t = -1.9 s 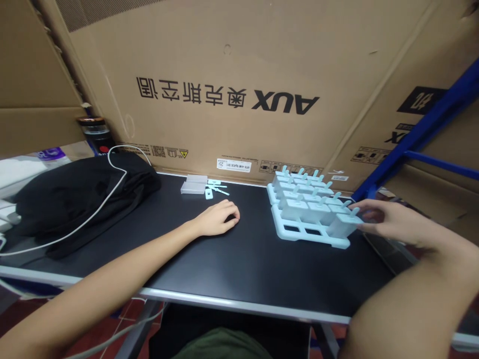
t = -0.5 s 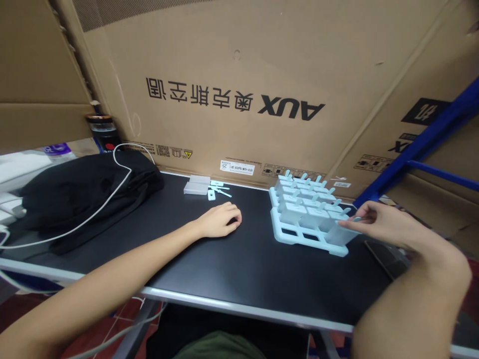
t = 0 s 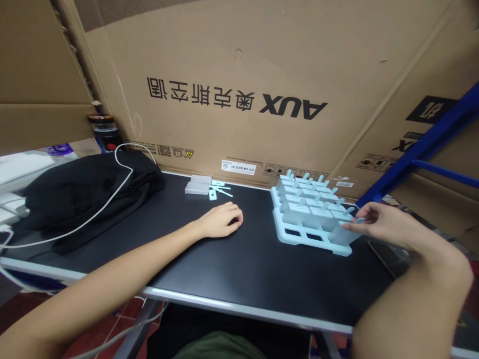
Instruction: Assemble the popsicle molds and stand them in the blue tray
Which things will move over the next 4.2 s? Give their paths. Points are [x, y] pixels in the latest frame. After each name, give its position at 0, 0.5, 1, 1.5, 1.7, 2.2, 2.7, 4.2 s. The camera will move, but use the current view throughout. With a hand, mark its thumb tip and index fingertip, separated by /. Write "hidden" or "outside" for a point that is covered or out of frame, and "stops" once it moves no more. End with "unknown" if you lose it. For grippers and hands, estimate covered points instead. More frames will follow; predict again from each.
translucent popsicle mold cup: [197, 188] [203, 193] [208, 198] [216, 191] [222, 201] [233, 213] [234, 218] [228, 208]
light blue mold lid: [213, 194] [213, 194] [224, 197] [234, 204] [235, 210] [255, 204] [237, 206] [233, 205]
light blue popsicle stick: [225, 192] [225, 192] [225, 192] [225, 192] [225, 192] [225, 192] [225, 192] [247, 196]
left hand: [239, 223]/[240, 224] [208, 190]/[203, 185] [203, 203]/[207, 194] [219, 199]/[219, 180] [225, 206]/[225, 189] [242, 220]/[239, 208] [244, 220]/[244, 213] [237, 209]/[240, 207]

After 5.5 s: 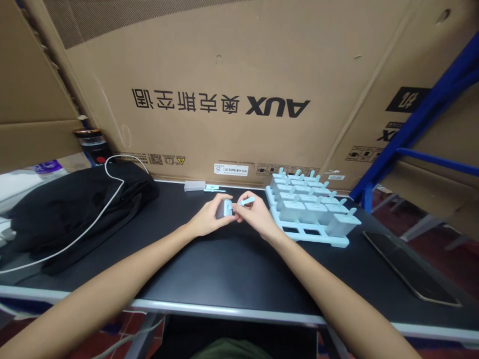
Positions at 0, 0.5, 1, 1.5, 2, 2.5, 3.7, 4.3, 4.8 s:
translucent popsicle mold cup: [221, 210] [223, 212] [279, 217] [317, 223] [320, 223] [318, 224] [315, 227] [318, 224] [318, 224]
light blue mold lid: [228, 207] [231, 206] [281, 204] [324, 211] [324, 211] [321, 214] hidden [321, 216] [321, 216]
light blue popsicle stick: [246, 201] [235, 201] hidden hidden hidden hidden hidden [325, 209] hidden
translucent popsicle mold cup: [195, 185] [195, 185] [195, 185] [195, 185] [195, 185] [195, 185] [185, 187] [199, 187] [205, 191]
light blue mold lid: [212, 187] [212, 187] [212, 187] [212, 187] [212, 187] [212, 187] [212, 187] [216, 186] [233, 195]
left hand: [233, 217]/[232, 199] [235, 223]/[234, 199] [234, 226]/[237, 213] [234, 228]/[236, 222] [233, 228]/[234, 225] [233, 228]/[235, 226] [212, 198]/[214, 192] [199, 193]/[194, 187] [213, 196]/[205, 181]
right hand: [232, 205]/[239, 204] [227, 215]/[233, 206] [284, 210]/[285, 204] [329, 219]/[332, 216] [332, 218]/[332, 212] [332, 220]/[335, 217] [313, 231]/[313, 218] [215, 196]/[214, 188] [235, 199]/[236, 195]

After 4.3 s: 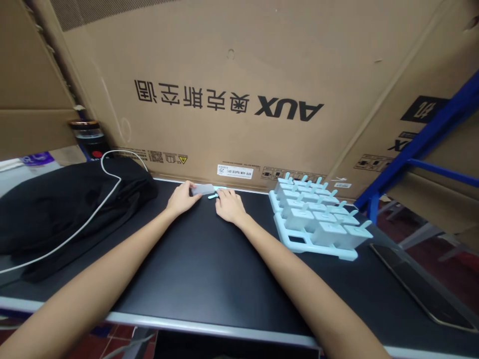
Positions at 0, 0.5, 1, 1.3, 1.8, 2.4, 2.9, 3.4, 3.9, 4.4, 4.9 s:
translucent popsicle mold cup: [202, 189] [212, 196] [221, 207] [223, 210] [222, 215] [219, 215] [216, 212] [214, 213] [216, 213] [220, 213] [223, 213]
light blue mold lid: [220, 189] [237, 200] [240, 211] [236, 212] [246, 219] [225, 214] [220, 209] [219, 211] [221, 211] [220, 210] [228, 210]
light blue popsicle stick: [213, 196] [227, 200] [240, 203] [240, 203] [240, 203] [243, 201] [246, 200] [235, 212] [238, 208] [232, 208] [237, 203]
left hand: [201, 195]/[196, 189] [216, 200]/[208, 183] [225, 216]/[226, 196] [219, 219]/[231, 203] [229, 227]/[232, 210] [230, 227]/[234, 210] [226, 213]/[225, 210] [223, 213]/[226, 210] [226, 213]/[227, 210] [226, 212]/[226, 209] [232, 218]/[231, 207]
right hand: [218, 199]/[217, 191] [239, 204]/[239, 199] [250, 210]/[248, 202] [243, 217]/[237, 210] [246, 223]/[246, 220] [226, 213]/[233, 208] [233, 212]/[231, 206] [243, 215]/[239, 212] [244, 212]/[242, 212] [241, 200]/[235, 206] [231, 206]/[235, 203]

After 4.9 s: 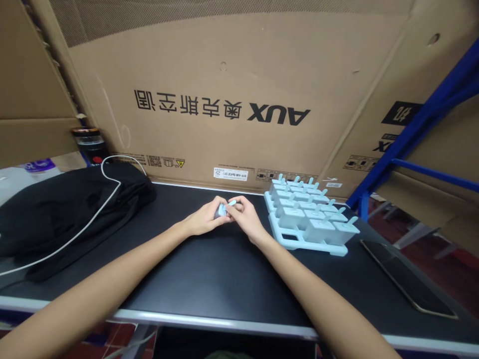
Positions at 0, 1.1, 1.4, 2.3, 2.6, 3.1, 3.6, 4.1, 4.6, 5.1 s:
translucent popsicle mold cup: [218, 212] [214, 214] [217, 216] [226, 221] [229, 222] [231, 224] [228, 229] [229, 231] [231, 232] [286, 227]
light blue mold lid: [222, 209] [220, 200] [223, 199] [232, 211] [235, 215] [239, 221] [232, 216] [234, 218] [236, 218] [289, 217]
light blue popsicle stick: [232, 203] [222, 192] [226, 193] [239, 207] [243, 211] [245, 216] [240, 210] [240, 210] [241, 211] [292, 208]
left hand: [227, 217]/[226, 208] [220, 196]/[223, 204] [216, 192]/[227, 211] unknown
right hand: [225, 206]/[230, 203] [218, 215]/[222, 204] [208, 236]/[219, 198] [236, 204]/[239, 204] [231, 222]/[237, 219] [234, 232]/[242, 229] [236, 222]/[238, 229] [235, 228]/[238, 226] [237, 228]/[240, 229] [293, 226]/[295, 219]

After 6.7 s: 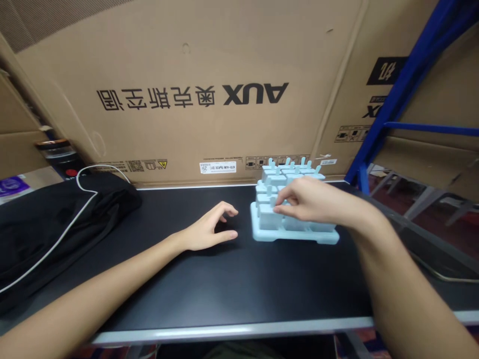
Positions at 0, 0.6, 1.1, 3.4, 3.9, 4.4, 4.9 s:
translucent popsicle mold cup: hidden hidden [310, 183] hidden [222, 185] [218, 190] [220, 212]
light blue mold lid: hidden hidden [313, 175] hidden [214, 183] [202, 202] [202, 202]
light blue popsicle stick: hidden hidden [317, 169] hidden [197, 193] [196, 196] [201, 196]
translucent popsicle mold cup: hidden hidden [293, 185] [336, 211] stops
light blue mold lid: hidden hidden [295, 176] [338, 201] stops
translucent popsicle mold cup: [270, 218] [221, 211] [196, 192] [305, 214] stops
light blue mold lid: [269, 208] [222, 201] [196, 183] [309, 203] stops
light blue popsicle tray: [293, 225] [251, 224] [219, 197] [309, 219] stops
light blue popsicle tray: [292, 182] [293, 189] [288, 191] [299, 186] stops
left hand: [236, 235]/[238, 216] [222, 222]/[220, 212] [202, 202]/[194, 201] [229, 198]/[230, 199] [195, 197]/[197, 188] [196, 194]/[197, 190] [204, 199]/[206, 195]
right hand: [277, 211]/[280, 215] [309, 177]/[326, 164] [300, 189]/[308, 182] unknown

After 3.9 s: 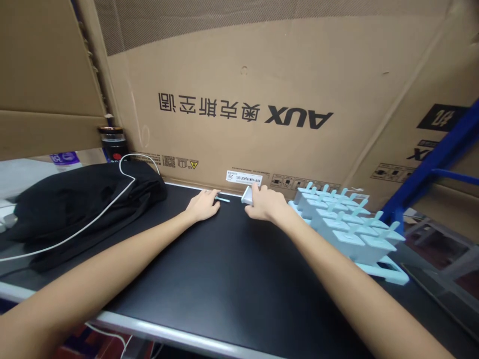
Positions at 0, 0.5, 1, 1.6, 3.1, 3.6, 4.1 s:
translucent popsicle mold cup: [250, 197] [244, 202] [244, 224] [245, 234] [212, 196] [210, 192] [210, 192]
light blue mold lid: [246, 194] [231, 210] [231, 210] [235, 210] [225, 198] stops
light blue popsicle stick: [222, 199] [221, 203] [227, 204] hidden [236, 201] stops
translucent popsicle mold cup: [374, 253] [374, 253] [374, 253] [374, 253] hidden [372, 255] [363, 239]
light blue mold lid: [379, 242] [379, 242] [379, 242] [379, 242] hidden [376, 244] [379, 225]
left hand: [218, 203]/[220, 195] [219, 200]/[220, 196] [227, 208]/[228, 204] [231, 208]/[230, 209] [209, 191]/[206, 193] [236, 216]/[237, 215] [226, 207]/[224, 202]
right hand: [249, 206]/[254, 191] [236, 205]/[250, 198] [239, 233]/[246, 220] [242, 241]/[243, 220] [358, 227]/[376, 217] [350, 251]/[373, 255] [331, 238]/[345, 206]

